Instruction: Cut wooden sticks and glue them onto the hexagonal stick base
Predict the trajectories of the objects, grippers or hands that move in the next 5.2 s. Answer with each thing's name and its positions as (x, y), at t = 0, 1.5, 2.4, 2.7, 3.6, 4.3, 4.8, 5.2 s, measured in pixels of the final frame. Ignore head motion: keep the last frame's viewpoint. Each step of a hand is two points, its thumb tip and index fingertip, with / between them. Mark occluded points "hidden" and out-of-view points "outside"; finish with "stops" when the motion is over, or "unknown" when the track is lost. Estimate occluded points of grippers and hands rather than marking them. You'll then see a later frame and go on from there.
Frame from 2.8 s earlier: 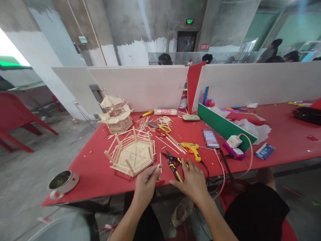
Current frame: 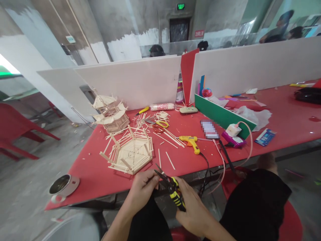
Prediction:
short wooden stick: (156, 174) (154, 177) (141, 176) (136, 175) (130, 161) (131, 158) stops
black and yellow cutting pliers: (173, 188) hidden (173, 155) stops
left hand: (160, 176)/(158, 188) (157, 176)/(155, 181) (142, 168)/(142, 166) (131, 170)/(131, 166) (127, 166)/(127, 160) stops

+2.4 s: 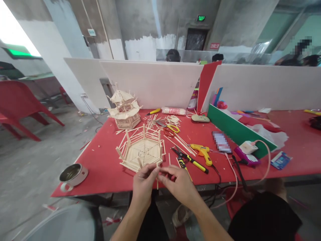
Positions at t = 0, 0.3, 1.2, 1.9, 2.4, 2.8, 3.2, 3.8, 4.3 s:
short wooden stick: (157, 177) (153, 176) (146, 160) (148, 157) (148, 157) (149, 157) (156, 155) (157, 169) (167, 171)
left hand: (160, 169)/(158, 167) (150, 169)/(148, 165) (143, 164)/(142, 157) (142, 162)/(142, 159) (142, 162)/(142, 160) (142, 162)/(142, 159) (140, 163)/(137, 153) (157, 172)/(159, 169) (170, 172)/(168, 171)
right hand: (160, 177)/(157, 172) (151, 173)/(150, 167) (149, 155)/(150, 158) (149, 154)/(151, 157) (149, 154)/(150, 156) (149, 154)/(150, 157) (150, 157)/(150, 158) (158, 176)/(152, 177) (185, 174)/(193, 159)

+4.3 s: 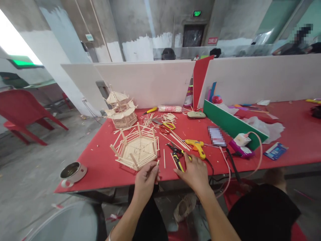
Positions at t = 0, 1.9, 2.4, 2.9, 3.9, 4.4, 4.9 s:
short wooden stick: (157, 165) (158, 172) (162, 174) (162, 176) (162, 170) (151, 162) (141, 154)
black and yellow cutting pliers: (178, 155) (172, 187) (173, 189) (174, 190) (180, 172) (175, 158) (175, 158)
left hand: (159, 166)/(159, 165) (161, 171)/(162, 178) (164, 174)/(164, 184) (166, 175)/(164, 186) (164, 171)/(167, 174) (148, 166)/(151, 166) (136, 159)/(134, 153)
right hand: (178, 168)/(186, 153) (180, 214)/(172, 176) (180, 217)/(174, 179) (182, 218)/(173, 181) (184, 190)/(184, 166) (151, 163)/(149, 172) (149, 146)/(148, 152)

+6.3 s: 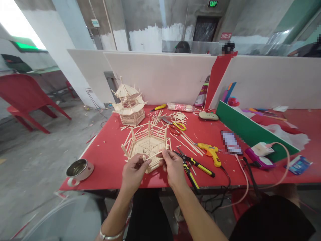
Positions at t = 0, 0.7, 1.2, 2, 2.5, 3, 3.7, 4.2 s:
short wooden stick: (155, 155) (155, 156) (162, 154) (152, 165) (138, 166) (142, 171) (144, 172) (150, 176)
yellow hot glue gun: (211, 151) (211, 151) (211, 151) (210, 148) (221, 154) (191, 170) stops
left hand: (150, 160)/(148, 161) (150, 159)/(148, 161) (149, 159)/(146, 152) (160, 171)/(161, 172) (144, 168)/(144, 169) (143, 172)/(139, 169) (146, 171)/(142, 168) (149, 173)/(145, 168)
right hand: (163, 148)/(160, 154) (163, 148)/(160, 154) (165, 148)/(161, 156) (213, 157)/(215, 152) (217, 165)/(217, 164) (186, 179)/(193, 179) (192, 180)/(194, 175) (192, 179)/(196, 179)

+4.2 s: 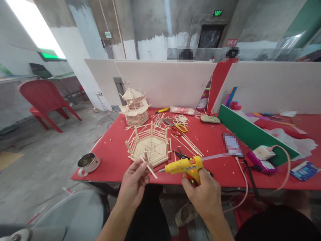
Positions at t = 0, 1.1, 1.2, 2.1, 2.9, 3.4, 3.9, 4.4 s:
short wooden stick: (149, 168) (172, 179) (174, 179) (174, 161) (156, 155) stops
yellow hot glue gun: (187, 167) (199, 164) (200, 165) (204, 151) stops
left hand: (148, 164)/(145, 161) (175, 177)/(171, 173) (176, 178)/(173, 174) (172, 164)/(174, 155) (149, 164)/(141, 146) (151, 163)/(147, 150) (151, 163)/(147, 151) (150, 161)/(147, 153)
right hand: (187, 174)/(191, 174) (202, 173)/(205, 173) (201, 173)/(205, 173) (177, 165)/(173, 165) (164, 148)/(164, 153) stops

